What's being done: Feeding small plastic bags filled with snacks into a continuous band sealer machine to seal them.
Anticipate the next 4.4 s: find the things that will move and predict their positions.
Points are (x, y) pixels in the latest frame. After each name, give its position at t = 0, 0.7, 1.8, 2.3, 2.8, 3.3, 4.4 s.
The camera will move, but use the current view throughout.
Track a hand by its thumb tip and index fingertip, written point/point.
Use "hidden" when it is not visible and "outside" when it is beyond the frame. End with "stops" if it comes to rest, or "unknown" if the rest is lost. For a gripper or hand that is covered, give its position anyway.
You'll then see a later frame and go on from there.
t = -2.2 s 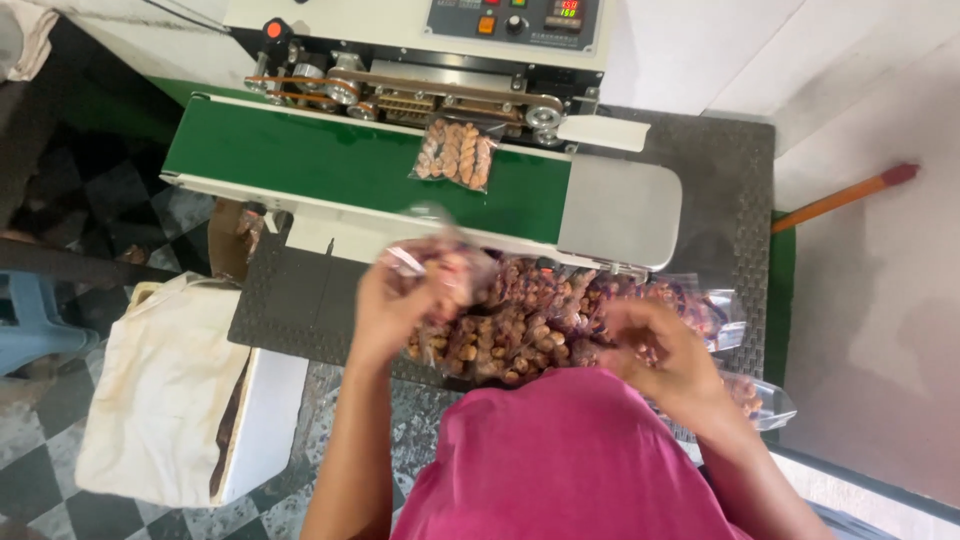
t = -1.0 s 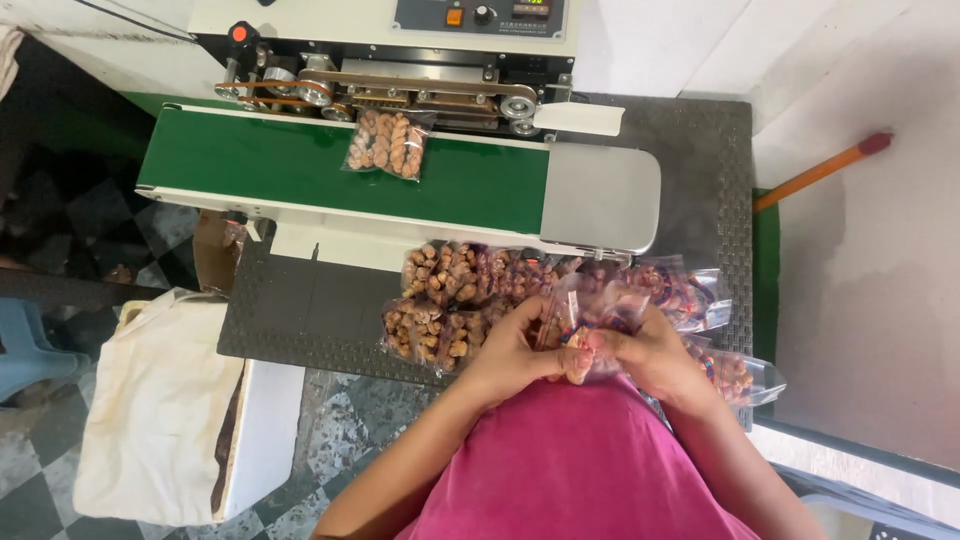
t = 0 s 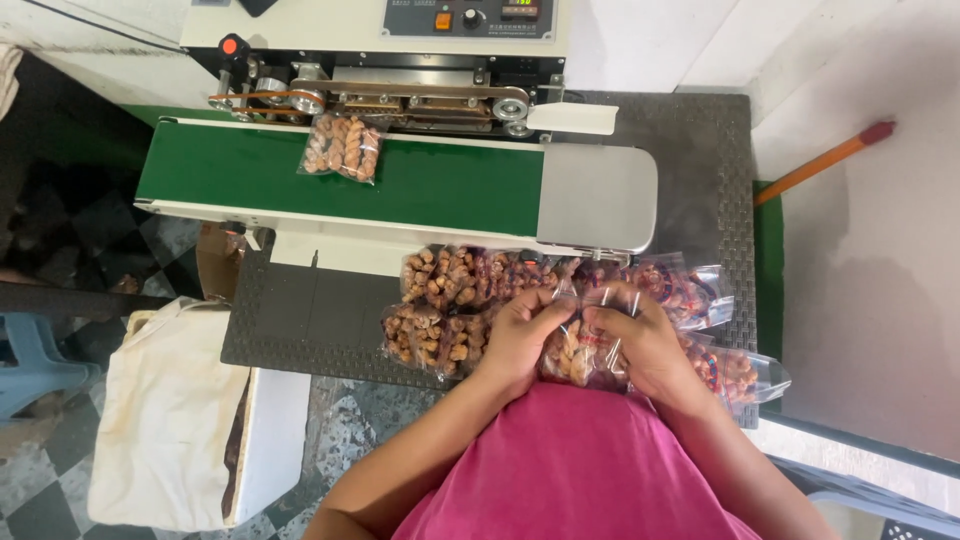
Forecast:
clear bag of twisted snacks: (585, 342) (588, 217) (553, 119) (535, 115) (305, 112) stops
clear bag of twisted snacks: (406, 332) (406, 332) hidden hidden (405, 330) (400, 329) (601, 323)
left hand: (574, 301)/(572, 301) (551, 201)/(544, 204) (511, 123)/(507, 131) (469, 134)/(468, 133) (404, 350)/(383, 323) (402, 351)/(383, 321) (589, 379)/(568, 329)
right hand: (586, 309)/(590, 298) (621, 205)/(619, 216) (586, 121)/(599, 122) (572, 115)/(602, 122) (583, 105)/(608, 106) (592, 115)/(610, 112) (603, 366)/(600, 326)

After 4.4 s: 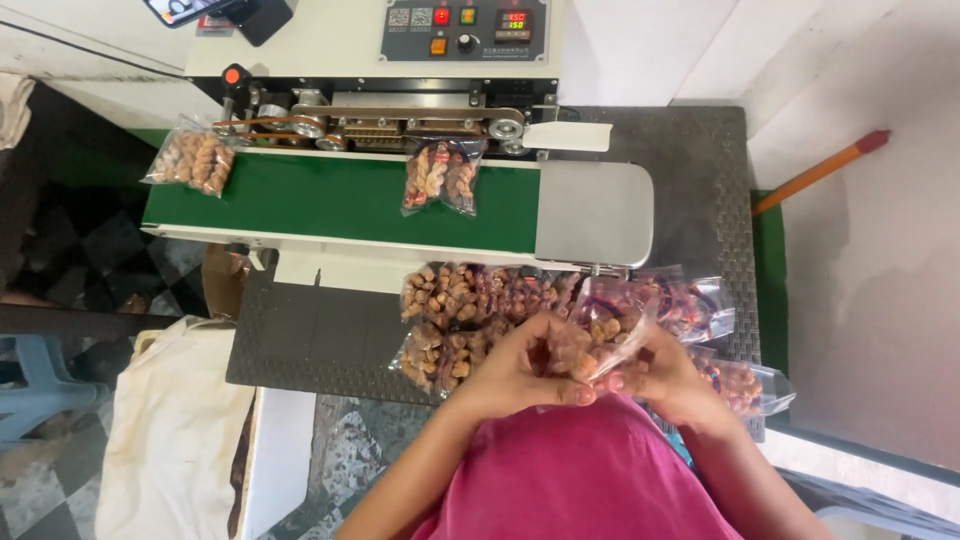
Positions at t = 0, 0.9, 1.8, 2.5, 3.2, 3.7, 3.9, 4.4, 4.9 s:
clear bag of twisted snacks: (603, 342) (616, 365) (619, 350) (601, 333) (573, 291) (548, 283) (547, 277) (575, 213) (582, 163)
left hand: (591, 400)/(569, 350) (595, 399)/(596, 332) (613, 393)/(602, 305) (614, 334)/(597, 318) (552, 284)/(555, 288) (556, 285)/(545, 293) (538, 258)/(541, 274) (564, 208)/(553, 212) (559, 168)/(553, 177)
right hand: (605, 386)/(602, 345) (609, 382)/(603, 329) (616, 386)/(608, 322) (613, 335)/(619, 309) (637, 304)/(638, 289) (582, 333)/(620, 328) (590, 280)/(624, 307) (607, 230)/(636, 250) (605, 179)/(610, 186)

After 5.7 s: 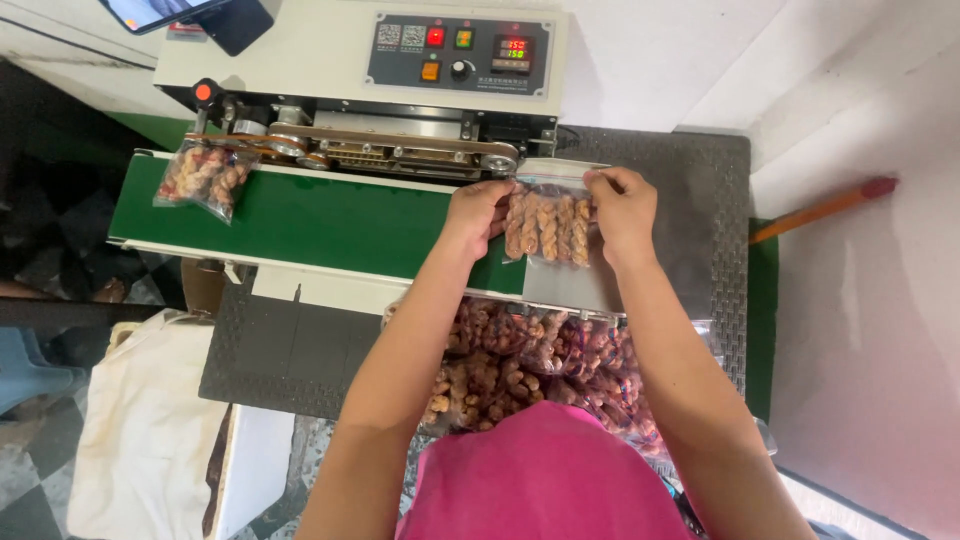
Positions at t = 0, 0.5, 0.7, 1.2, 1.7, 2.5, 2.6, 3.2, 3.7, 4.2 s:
clear bag of twisted snacks: (550, 222) (510, 221) (494, 228) (453, 245) (384, 324) stops
clear bag of twisted snacks: (438, 396) (438, 396) (438, 396) (438, 396) (404, 392) (421, 385) (477, 393) (554, 401) (562, 417) (559, 404)
left hand: (514, 183)/(516, 186) (498, 175)/(496, 178) (491, 174)/(488, 178) (449, 182)/(450, 177) (398, 431)/(386, 385) (428, 431)/(413, 418) (478, 451)/(464, 405) (557, 409)/(550, 393) (561, 401)/(549, 396) (533, 362)/(532, 363)
right hand: (593, 176)/(593, 175) (571, 173)/(579, 170) (568, 172)/(575, 170) (553, 169)/(573, 178) (563, 172)/(582, 182) (510, 396)/(513, 359) (491, 446)/(501, 368) (586, 385)/(581, 391) (560, 398)/(566, 387) (597, 372)/(585, 365)

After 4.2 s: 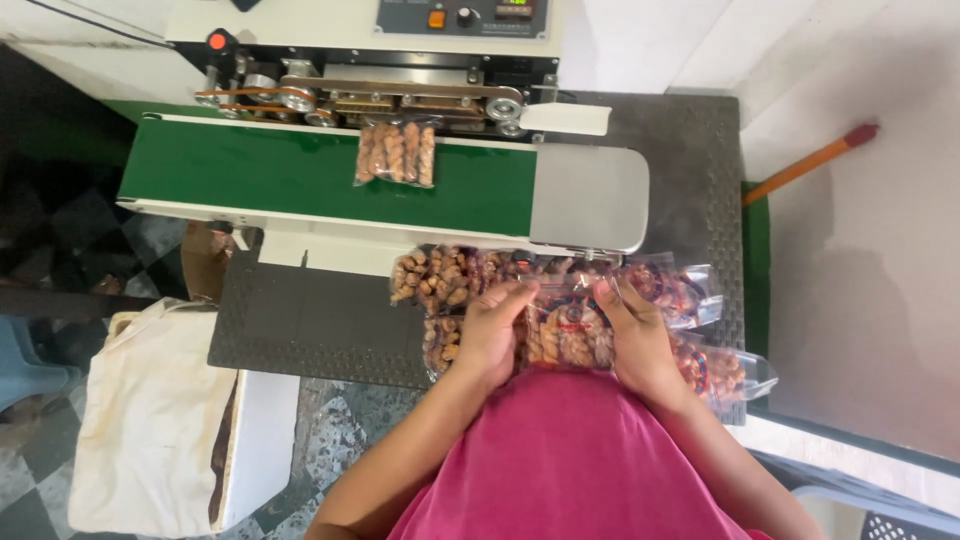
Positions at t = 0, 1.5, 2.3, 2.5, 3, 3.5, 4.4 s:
clear bag of twisted snacks: (567, 324) (577, 178) (571, 137) (562, 123) (533, 115) (513, 110) (439, 146)
left hand: (540, 283)/(540, 286) (538, 178)/(532, 183) (521, 146)/(520, 150) (513, 132)/(510, 137) (495, 124)/(490, 131) (465, 127)/(463, 130) (438, 357)/(426, 334)
right hand: (603, 281)/(591, 281) (603, 170)/(603, 176) (601, 137)/(602, 143) (591, 122)/(597, 126) (574, 121)/(584, 120) (562, 115)/(586, 124) (580, 151)/(586, 147)

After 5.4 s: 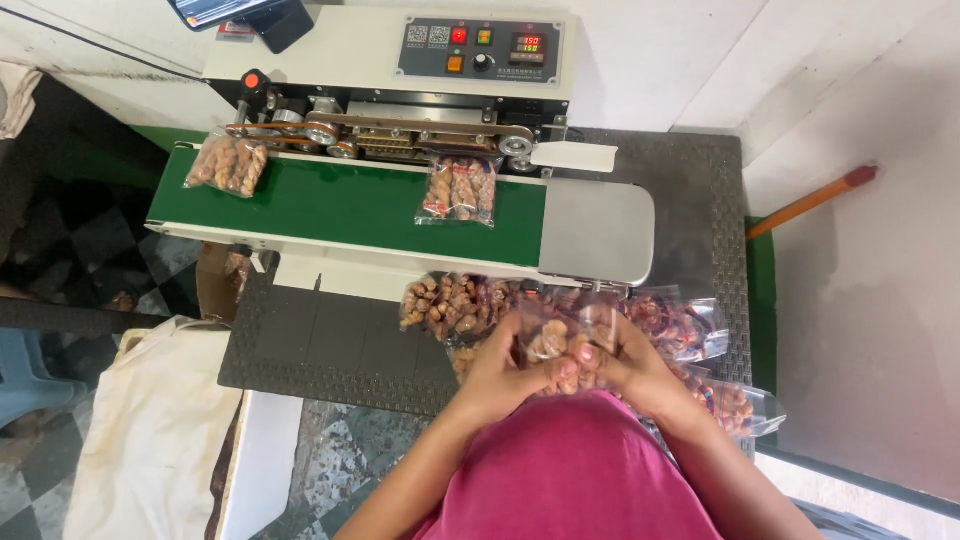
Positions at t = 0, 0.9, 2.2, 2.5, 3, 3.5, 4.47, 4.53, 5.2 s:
clear bag of twisted snacks: (564, 342) (574, 354) (573, 251) (583, 203) (565, 168) (537, 169) (503, 163) (500, 162) (383, 181)
left hand: (576, 365)/(545, 331) (575, 323)/(567, 320) (544, 230)/(538, 233) (545, 198)/(544, 201) (530, 164)/(527, 168) (509, 163)/(507, 167) (475, 173)/(469, 172) (473, 176)/(466, 174) (441, 209)/(436, 200)
right hand: (572, 347)/(569, 315) (574, 317)/(573, 314) (616, 230)/(619, 238) (621, 187)/(621, 191) (599, 160)/(604, 161) (588, 159)/(600, 161) (555, 156)/(593, 155) (557, 156)/(591, 156) (517, 228)/(519, 227)

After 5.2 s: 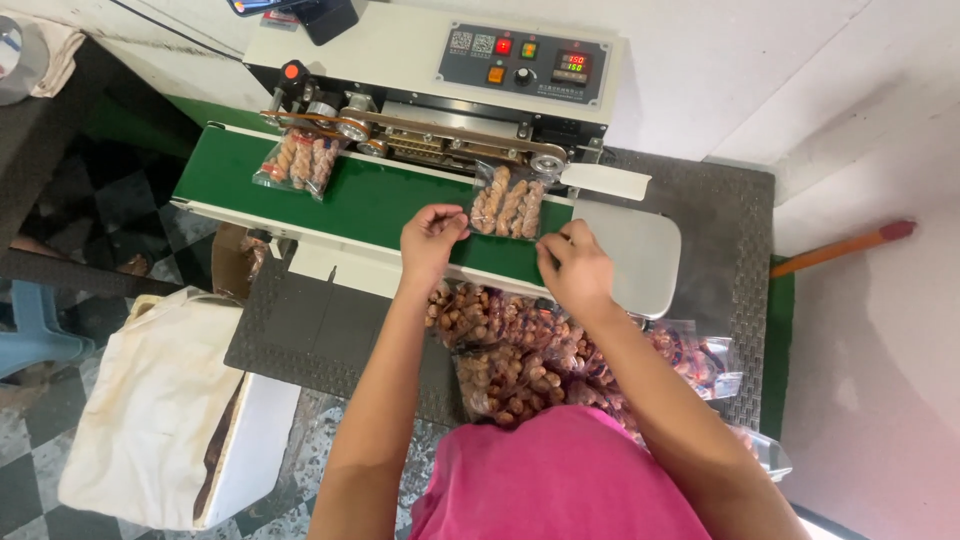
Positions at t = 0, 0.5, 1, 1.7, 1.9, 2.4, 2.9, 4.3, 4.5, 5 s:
clear bag of twisted snacks: (449, 309) (449, 309) (441, 309) (477, 355) (515, 347) (557, 346) (563, 350) (590, 385) (593, 392) (590, 395)
left hand: (465, 220)/(461, 209) (401, 272)/(399, 262) (431, 326)/(410, 303) (505, 390)/(490, 343) (531, 363)/(523, 363) (560, 376)/(536, 346) (580, 379)/(554, 361) (569, 375)/(579, 334) (567, 391)/(580, 355) (569, 404)/(571, 358)
right hand: (540, 247)/(542, 247) (559, 246)/(563, 241) (571, 247)/(574, 242) (511, 381)/(511, 336) (541, 383)/(549, 337) (556, 367)/(574, 316) (566, 370)/(581, 342) (587, 374)/(589, 355) (584, 383)/(586, 364) (591, 390)/(586, 372)

